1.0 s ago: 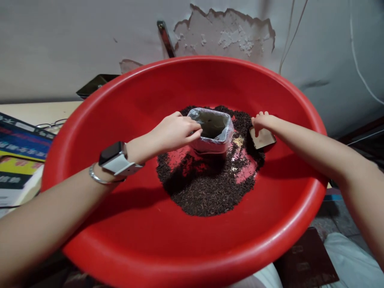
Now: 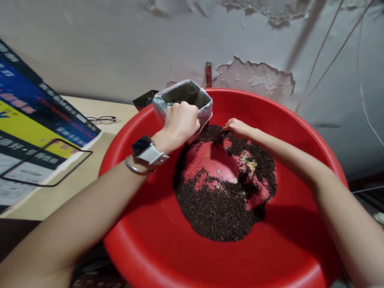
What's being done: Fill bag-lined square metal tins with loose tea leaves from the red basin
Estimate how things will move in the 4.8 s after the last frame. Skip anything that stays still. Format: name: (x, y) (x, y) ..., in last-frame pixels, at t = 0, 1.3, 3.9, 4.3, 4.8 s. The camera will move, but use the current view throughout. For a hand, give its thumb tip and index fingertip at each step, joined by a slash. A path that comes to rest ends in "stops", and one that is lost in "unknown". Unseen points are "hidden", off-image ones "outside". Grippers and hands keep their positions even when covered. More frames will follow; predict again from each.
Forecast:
bag-lined square metal tin: (185, 108) (198, 120) hidden (213, 119) (221, 132)
flat gold metal lid: hidden (262, 161) (245, 159) (243, 173) (256, 152)
left hand: (197, 119)/(193, 117) (205, 125)/(202, 123) unknown
right hand: (229, 131)/(221, 134) (267, 153)/(265, 151) (247, 144)/(243, 140) (251, 170)/(247, 163) (264, 144)/(262, 143)

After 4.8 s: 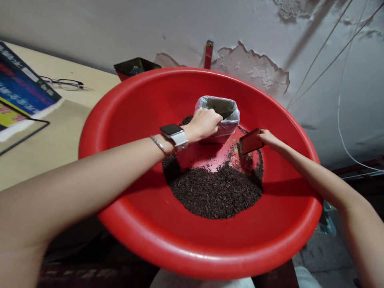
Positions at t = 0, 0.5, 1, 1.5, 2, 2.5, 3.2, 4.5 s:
bag-lined square metal tin: (218, 118) (228, 134) (228, 140) (231, 151) stops
flat gold metal lid: (251, 142) (259, 148) stops
left hand: (215, 125)/(217, 124) (226, 142)/(221, 143) (225, 149)/(218, 152) (229, 124)/(226, 123) (225, 131)/(221, 134) (224, 131)/(220, 134) (224, 132)/(216, 136) (225, 131)/(217, 135)

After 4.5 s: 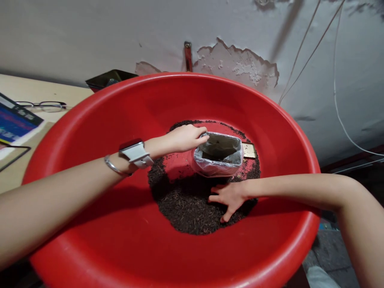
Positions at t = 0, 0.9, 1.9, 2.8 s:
loose dark tea leaves: (198, 206) (216, 170) (200, 208) (200, 208)
right hand: (223, 225)/(206, 201) (203, 178)/(207, 173) (206, 190)/(199, 186) (228, 232)/(212, 208)

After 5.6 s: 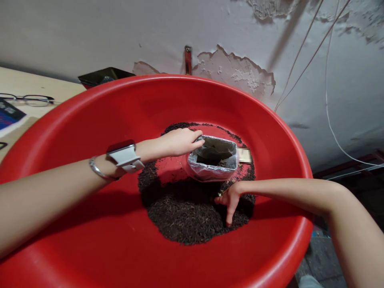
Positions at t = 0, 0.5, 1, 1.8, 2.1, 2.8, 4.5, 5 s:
loose dark tea leaves: (192, 214) (203, 219) (220, 139) (188, 215) (188, 215) (194, 216) (187, 214) (194, 203)
right hand: (230, 230)/(212, 201) (207, 240)/(199, 228) (206, 146)/(209, 138) (217, 231)/(209, 200) (216, 242)/(209, 202) (195, 239)/(190, 210) (230, 228)/(235, 214) unknown

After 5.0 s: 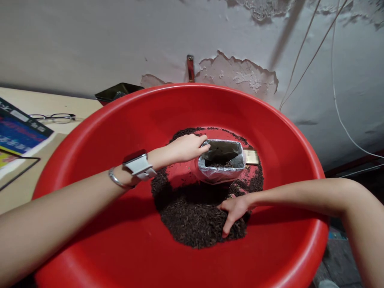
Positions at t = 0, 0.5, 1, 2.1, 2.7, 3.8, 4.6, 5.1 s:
loose dark tea leaves: (204, 206) (212, 189) (224, 151) (198, 218) (214, 176) (198, 220) stops

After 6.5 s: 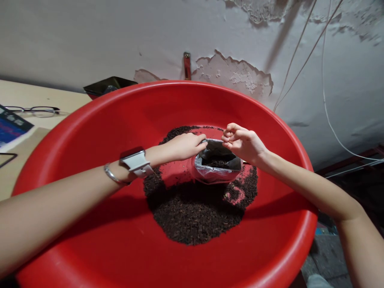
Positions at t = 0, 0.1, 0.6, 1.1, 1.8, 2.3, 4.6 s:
loose dark tea leaves: (193, 214) (193, 214) (193, 214) (193, 214) (189, 227) hidden (198, 221)
right hand: (232, 140)/(231, 130) (232, 139)/(231, 130) (246, 114)/(249, 114) (197, 225)/(188, 215) (159, 232)/(171, 203) unknown

